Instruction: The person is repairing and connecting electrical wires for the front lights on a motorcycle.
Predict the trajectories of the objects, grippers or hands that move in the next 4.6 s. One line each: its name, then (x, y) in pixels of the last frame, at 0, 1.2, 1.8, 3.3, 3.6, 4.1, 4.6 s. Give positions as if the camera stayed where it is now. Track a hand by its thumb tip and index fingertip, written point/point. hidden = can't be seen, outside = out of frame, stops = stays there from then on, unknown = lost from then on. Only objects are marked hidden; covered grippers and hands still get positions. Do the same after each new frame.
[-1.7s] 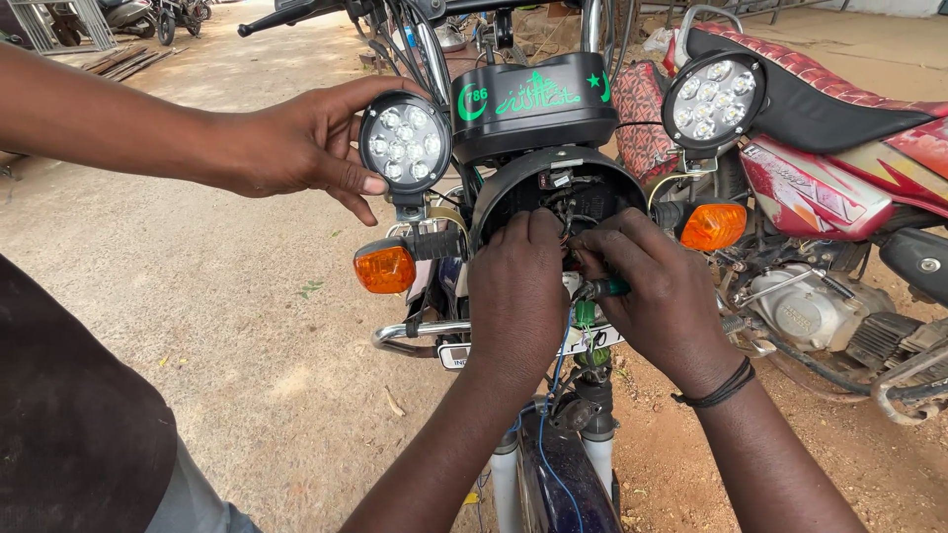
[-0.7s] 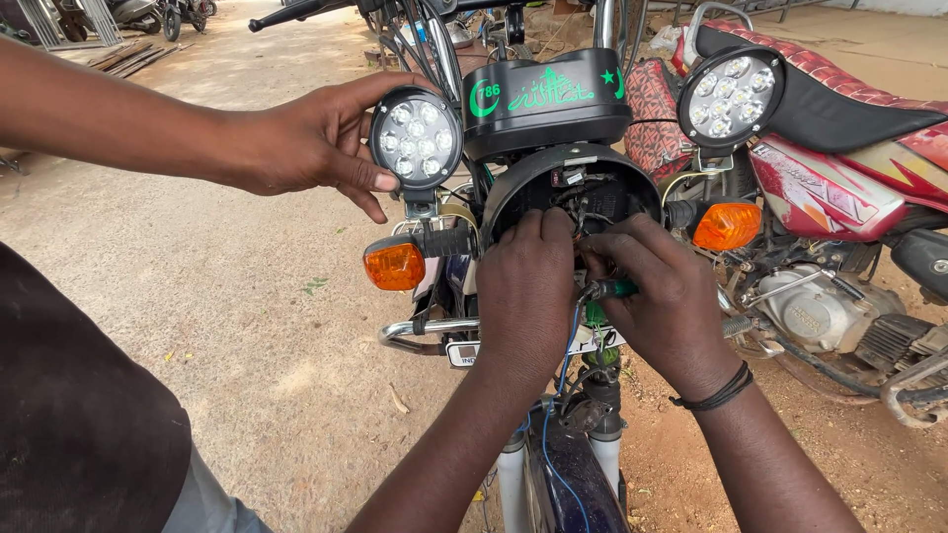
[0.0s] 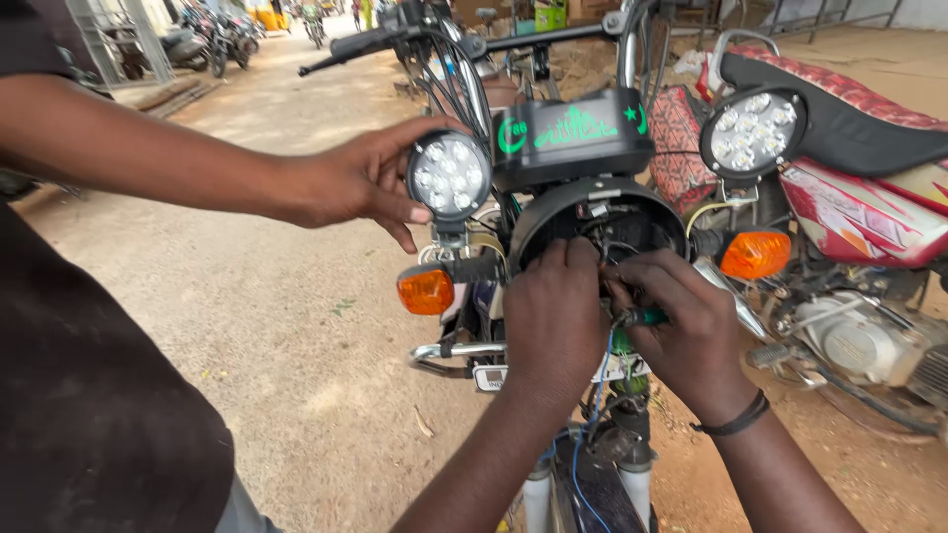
green circuit tester with blue lead: (644, 317) (628, 307) (629, 307) (656, 319) (645, 318) stops
right hand: (609, 291)/(613, 269) (618, 301)/(616, 260) (621, 300)/(612, 262) (623, 289)/(625, 269) (617, 292)/(618, 269) (620, 303)/(613, 269) (628, 313)/(612, 275)

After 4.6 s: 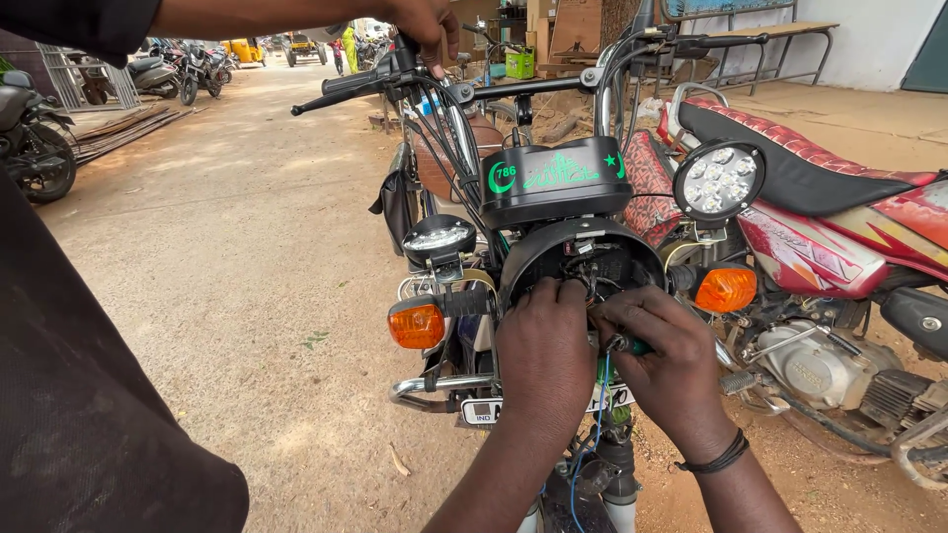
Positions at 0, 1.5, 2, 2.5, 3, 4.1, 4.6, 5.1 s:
green circuit tester with blue lead: (630, 345) (626, 342) (629, 361) (637, 362) (633, 355) (673, 382) (655, 391) (636, 409)
wires with white plastic connector: (592, 303) (582, 304) (585, 314) (595, 316) (590, 321) (585, 336) (594, 370) (572, 375)
left hand: (583, 325)/(570, 302) (567, 324)/(556, 301) (573, 333)/(575, 308) (577, 343)/(577, 315) (567, 342)/(573, 316) (571, 355)/(575, 321) (574, 369)/(581, 365) (565, 374)/(557, 378)
right hand: (616, 345)/(600, 308) (587, 327)/(589, 310) (598, 332)/(605, 313) (608, 342)/(610, 321) (605, 342)/(601, 321) (612, 363)/(613, 348) (601, 379)/(600, 365) (582, 390)/(582, 375)

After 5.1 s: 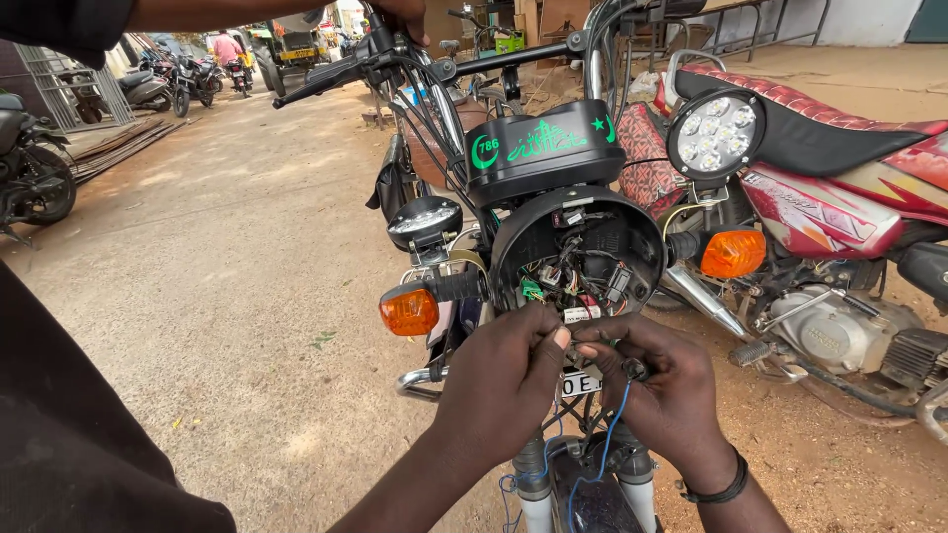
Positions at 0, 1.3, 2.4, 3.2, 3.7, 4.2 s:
left hand: (563, 337)/(556, 343) (554, 326)/(565, 357) (559, 347)/(567, 367) (541, 367)/(546, 354) (551, 343)/(557, 363) (549, 370)/(565, 345)

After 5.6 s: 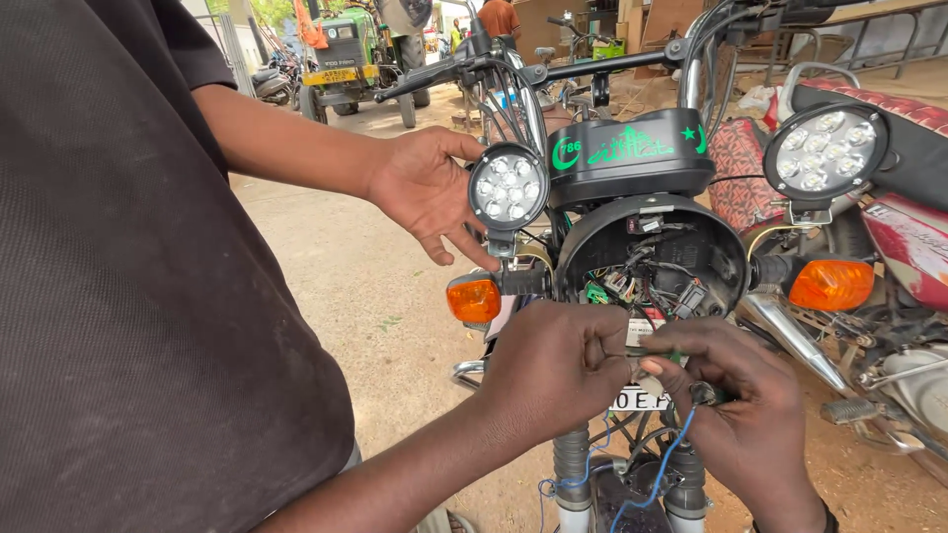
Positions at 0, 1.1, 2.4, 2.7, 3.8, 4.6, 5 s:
green circuit tester with blue lead: (701, 392) (677, 426) (752, 331) (750, 328) (730, 327) (725, 332) (723, 331)
wires with white plastic connector: (637, 351) (647, 286) (666, 285) (666, 285) (666, 274) stops
left hand: (625, 367)/(607, 365) (598, 316)/(600, 262) (634, 319)/(638, 299) (639, 318)/(636, 298) (646, 305)/(637, 296) stops
right hand: (653, 365)/(655, 338) (696, 319)/(684, 328) (672, 302)/(679, 298) (670, 298)/(679, 293) (667, 293)/(683, 287) stops

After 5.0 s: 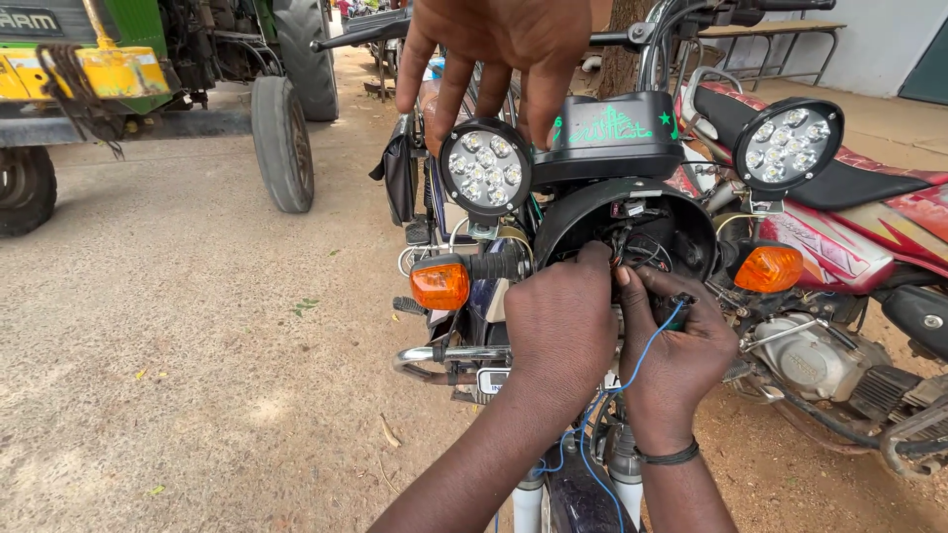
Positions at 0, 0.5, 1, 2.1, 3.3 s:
green circuit tester with blue lead: (674, 312) (674, 307) (654, 311) (652, 312) (679, 365)
wires with white plastic connector: (618, 258) (618, 258) (616, 257) (602, 271) (576, 362)
left hand: (601, 284)/(591, 276) (609, 292)/(600, 279) (612, 309)/(604, 269) (560, 97)/(517, 116) (609, 399)/(592, 379)
right hand: (624, 276)/(639, 274) (626, 277)/(639, 275) (612, 283)/(626, 275) (606, 282)/(618, 280) (635, 368)/(630, 357)

